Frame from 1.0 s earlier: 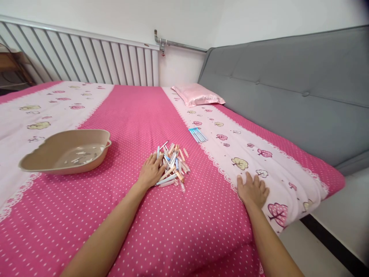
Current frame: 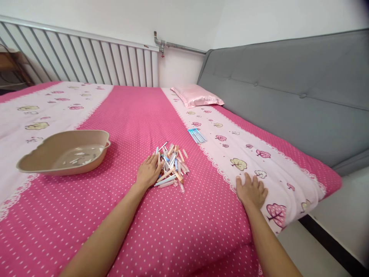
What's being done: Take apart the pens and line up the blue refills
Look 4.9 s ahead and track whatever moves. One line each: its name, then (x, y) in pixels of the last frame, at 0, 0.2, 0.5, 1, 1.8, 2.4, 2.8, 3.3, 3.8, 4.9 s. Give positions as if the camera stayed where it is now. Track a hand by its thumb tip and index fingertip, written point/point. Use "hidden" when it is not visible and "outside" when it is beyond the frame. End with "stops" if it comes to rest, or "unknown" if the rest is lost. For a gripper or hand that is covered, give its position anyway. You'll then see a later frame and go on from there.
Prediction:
pale blue pen grip section: (157, 152) (156, 152) (155, 155) (153, 155) (150, 153) (149, 152) (143, 153) (144, 157) (147, 155) (151, 178)
left hand: (162, 162)/(159, 155) (161, 161)/(159, 155) (158, 160)/(155, 156) (158, 162)/(159, 155) (158, 162)/(154, 157) (152, 159)/(153, 155) (140, 158)/(140, 151) (141, 164)/(145, 155) (150, 157)/(150, 154) (164, 175)/(163, 178)

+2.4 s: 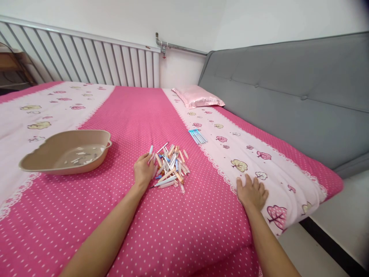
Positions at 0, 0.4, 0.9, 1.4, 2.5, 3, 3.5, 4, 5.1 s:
pale blue pen grip section: (150, 152) (145, 153) (147, 157) (147, 154) (151, 178) (152, 187) (158, 185) (154, 181) (168, 187)
white pen refill: hidden hidden hidden hidden hidden (174, 165) (177, 167) (197, 172) (187, 177)
left hand: (153, 159)/(154, 155) (141, 158)/(141, 151) (142, 164)/(146, 155) (151, 157)/(151, 154) (165, 175)/(164, 179) (160, 176)/(160, 181) (163, 182)/(161, 177) (154, 178)/(153, 181) (160, 186)/(164, 186)

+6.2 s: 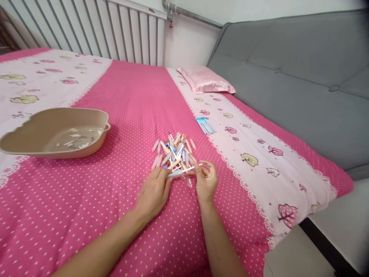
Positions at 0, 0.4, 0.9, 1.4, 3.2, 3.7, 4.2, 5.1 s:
pale blue pen grip section: (174, 175) (173, 174) (160, 163) (159, 167) (171, 181) hidden hidden (177, 189)
white pen refill: (191, 168) (181, 170) (159, 151) (154, 156) (171, 164) hidden hidden (179, 170)
blue-capped pen upper barrel: (184, 155) (184, 155) (184, 155) (184, 155) (183, 155) (183, 154) (188, 166) (196, 165)
left hand: (171, 177)/(172, 177) (173, 178)/(174, 173) (164, 169)/(164, 166) (163, 167)/(163, 165) (174, 181)/(174, 180) unknown
right hand: (196, 165)/(201, 163) (189, 170)/(184, 162) (203, 167)/(205, 160) (189, 174)/(190, 167) (185, 160)/(186, 157) (186, 158)/(185, 152) (190, 170)/(190, 164) (195, 167)/(196, 163)

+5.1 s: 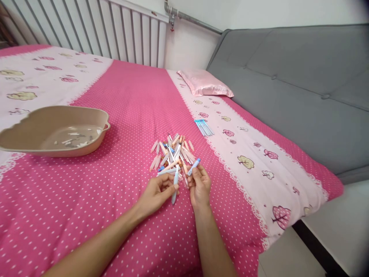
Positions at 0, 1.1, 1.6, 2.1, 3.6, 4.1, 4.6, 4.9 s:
pale blue pen grip section: (175, 189) (177, 206) (176, 205) (174, 202) stops
white pen refill: (177, 171) (185, 187) hidden hidden hidden hidden hidden hidden
blue-capped pen upper barrel: (194, 166) (193, 171) (187, 174) (187, 172) (184, 173) stops
left hand: (182, 186)/(177, 187) (187, 200)/(184, 205) (186, 197)/(182, 202) (184, 192)/(183, 196) (182, 188)/(186, 193) (182, 189)/(186, 193) (185, 192)/(183, 196) (181, 187)/(184, 193)
right hand: (193, 168)/(194, 165) (195, 169)/(193, 167) (189, 172)/(188, 170) (186, 175)/(185, 169) (183, 176)/(180, 168) (182, 177)/(180, 168) (183, 176)/(181, 169) (187, 173)/(182, 164)

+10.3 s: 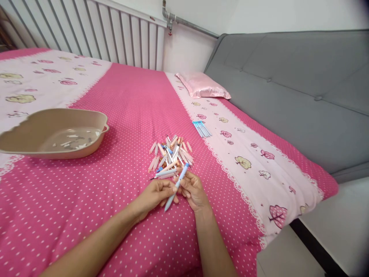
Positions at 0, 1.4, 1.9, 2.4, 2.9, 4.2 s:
pale blue pen grip section: (170, 200) (181, 155) (164, 145) (159, 143) (156, 140) (165, 126)
blue-capped pen upper barrel: (183, 174) (189, 134) (166, 130) (162, 129) (147, 124) (153, 114)
left hand: (180, 188)/(178, 197) (193, 154)/(190, 155) (172, 142)/(169, 145) (167, 139)/(164, 144) (160, 134)/(156, 137) (157, 132)/(154, 133)
right hand: (180, 180)/(177, 170) (186, 140)/(184, 136) (163, 126)/(165, 130) (162, 121)/(161, 126) (160, 136)/(161, 132) (169, 130)/(169, 131)

